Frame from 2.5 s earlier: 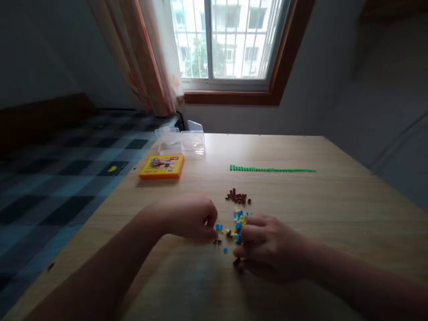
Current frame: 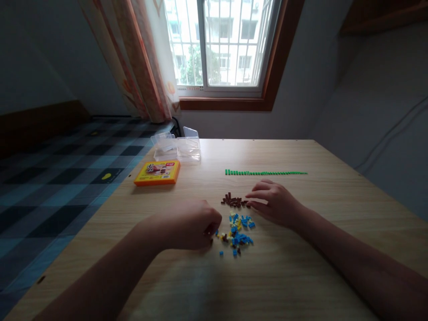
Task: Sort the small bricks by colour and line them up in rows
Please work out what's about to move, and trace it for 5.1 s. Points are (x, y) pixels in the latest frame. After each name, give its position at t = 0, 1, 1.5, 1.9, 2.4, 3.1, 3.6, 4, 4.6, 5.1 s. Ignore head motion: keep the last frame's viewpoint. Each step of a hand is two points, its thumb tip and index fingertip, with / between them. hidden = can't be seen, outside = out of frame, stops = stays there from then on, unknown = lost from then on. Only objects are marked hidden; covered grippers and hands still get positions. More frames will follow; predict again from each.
small brown brick: (211, 239) (218, 211) (220, 201) (222, 198) hidden hidden hidden hidden hidden hidden
left hand: (204, 238)/(209, 240) (199, 242)/(205, 249) (215, 200)/(218, 202) (214, 198)/(212, 200) (226, 235)/(212, 231) (217, 231)/(205, 228) (219, 230)/(204, 228) (220, 227)/(204, 226) (218, 215)/(203, 220) (218, 215)/(203, 220)
right hand: (249, 203)/(247, 202) (254, 195)/(253, 198) (250, 195)/(249, 199) (252, 204)/(252, 206) (249, 224)/(248, 227) (250, 241)/(244, 244) (255, 233)/(252, 239) (260, 223)/(260, 226) (259, 228)/(268, 225) (254, 234)/(264, 235)

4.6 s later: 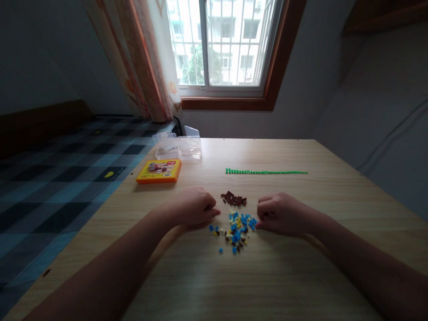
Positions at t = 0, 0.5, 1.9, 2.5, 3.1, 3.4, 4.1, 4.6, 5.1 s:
left hand: (218, 213)/(203, 217) (218, 213)/(203, 218) (216, 211)/(202, 215) (216, 207)/(201, 212) (220, 202)/(204, 209) stops
right hand: (258, 226)/(268, 223) (253, 232)/(263, 233) (253, 233)/(247, 238) (274, 229)/(269, 236) (256, 198)/(251, 197) (255, 233)/(250, 236) (248, 245)/(242, 249) (253, 261)/(249, 268) (249, 257)/(248, 263)

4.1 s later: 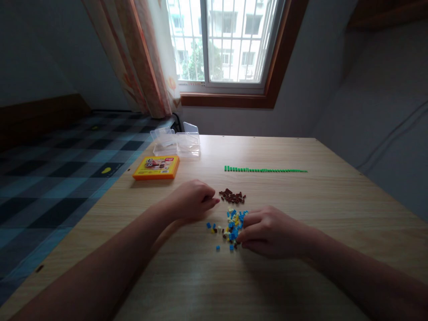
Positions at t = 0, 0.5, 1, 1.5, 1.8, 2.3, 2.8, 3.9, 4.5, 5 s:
small brown brick: (235, 247) (235, 247) (235, 251) (235, 256) (236, 256) (236, 256) hidden (244, 198) hidden hidden
left hand: (218, 200)/(202, 207) (217, 201)/(201, 206) (218, 200)/(201, 206) (217, 200)/(201, 206) (217, 200)/(201, 205) (217, 200)/(201, 205) (217, 200)/(202, 205) (216, 198)/(200, 204) (217, 219)/(201, 217) (210, 234)/(199, 224)
right hand: (245, 243)/(239, 247) (250, 259)/(245, 266) (246, 255)/(245, 261) (244, 257)/(244, 261) (243, 257)/(236, 258) (241, 257)/(235, 255) (241, 265)/(241, 268) (252, 198)/(247, 199) (251, 215)/(245, 215) (243, 245)/(237, 245)

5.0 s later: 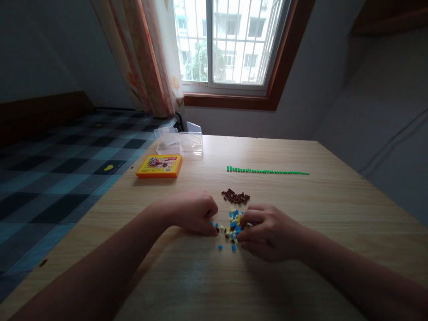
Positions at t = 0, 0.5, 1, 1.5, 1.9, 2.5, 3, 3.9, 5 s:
left hand: (212, 233)/(201, 223) (209, 228)/(199, 220) (209, 228)/(199, 220) (214, 234)/(208, 225) (213, 234)/(218, 231) (215, 232)/(218, 231) (215, 233)/(219, 233) (221, 234)/(225, 234) (218, 233)/(224, 236)
right hand: (245, 244)/(239, 244) (248, 241)/(238, 239) (243, 247)/(230, 239) (243, 242)/(229, 237) (243, 240)/(233, 240) (244, 235)/(234, 235) (241, 242)/(233, 242) (236, 258)/(228, 246) (235, 267)/(224, 246)

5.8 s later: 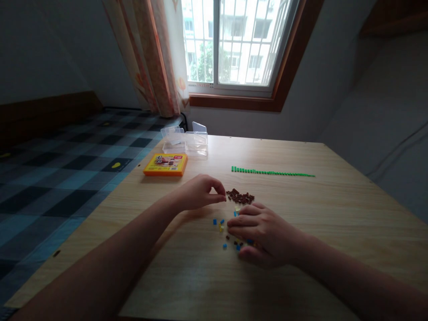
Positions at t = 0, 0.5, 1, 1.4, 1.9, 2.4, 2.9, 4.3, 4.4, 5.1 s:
left hand: (225, 200)/(223, 200) (226, 198)/(225, 200) (226, 192)/(214, 201) (225, 194)/(212, 201) (224, 197)/(209, 203) (234, 243)/(219, 233) (228, 237)/(217, 231) (223, 185)/(210, 194) (220, 182)/(208, 192) (213, 209)/(199, 200)
right hand: (238, 254)/(227, 236) (253, 210)/(241, 198) (245, 247)/(229, 236) (242, 242)/(228, 228) (257, 216)/(242, 212) (253, 244)/(241, 249) (252, 238)/(238, 240) (269, 202)/(256, 207) (261, 214)/(246, 212) (253, 240)/(230, 218)

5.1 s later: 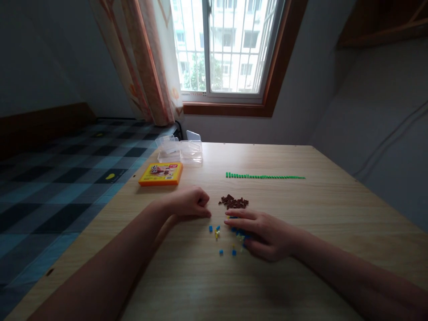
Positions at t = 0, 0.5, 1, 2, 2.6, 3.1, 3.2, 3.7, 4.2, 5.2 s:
left hand: (210, 216)/(195, 208) (220, 228)/(205, 222) (211, 233)/(200, 223) (217, 218)/(206, 223) (220, 222)/(204, 223) (218, 201)/(207, 206) (217, 194)/(208, 201) (215, 189)/(219, 189) (216, 187)/(225, 187) (218, 190)/(228, 187)
right hand: (249, 245)/(226, 224) (250, 232)/(229, 209) (237, 223)/(224, 202) (236, 223)/(224, 194) (260, 186)/(252, 176) (243, 199)/(233, 196) (240, 200)/(231, 197) (233, 196)/(228, 185) (233, 185)/(227, 186) (241, 184)/(232, 190)

